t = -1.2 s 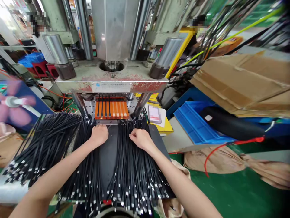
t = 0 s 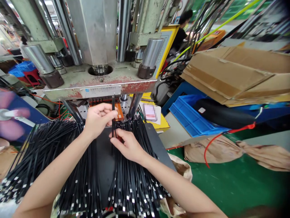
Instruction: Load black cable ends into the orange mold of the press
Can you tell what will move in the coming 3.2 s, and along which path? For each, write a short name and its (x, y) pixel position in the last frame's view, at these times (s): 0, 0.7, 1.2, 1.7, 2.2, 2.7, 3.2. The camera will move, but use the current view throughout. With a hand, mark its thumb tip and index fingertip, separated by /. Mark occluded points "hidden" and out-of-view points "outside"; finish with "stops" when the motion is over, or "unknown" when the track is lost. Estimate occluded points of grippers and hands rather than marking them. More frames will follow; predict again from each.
black flat cables with metal plugs (second pair): (113, 123) (111, 109) (111, 108) (107, 111) (108, 108) (108, 108) hidden
black flat cables with metal plugs (third pair): hidden hidden hidden hidden hidden (112, 128) (116, 111)
left hand: (120, 112)/(116, 111) (108, 120)/(111, 120) (112, 118)/(112, 109) (109, 102)/(109, 103) (83, 128)/(83, 131) (111, 123)/(111, 130) (120, 88)/(124, 91)
right hand: (111, 139)/(111, 141) (107, 106)/(107, 108) (111, 103)/(110, 101) (114, 110)/(114, 109) (129, 128)/(131, 133) (113, 133)/(111, 136) (114, 123)/(120, 127)

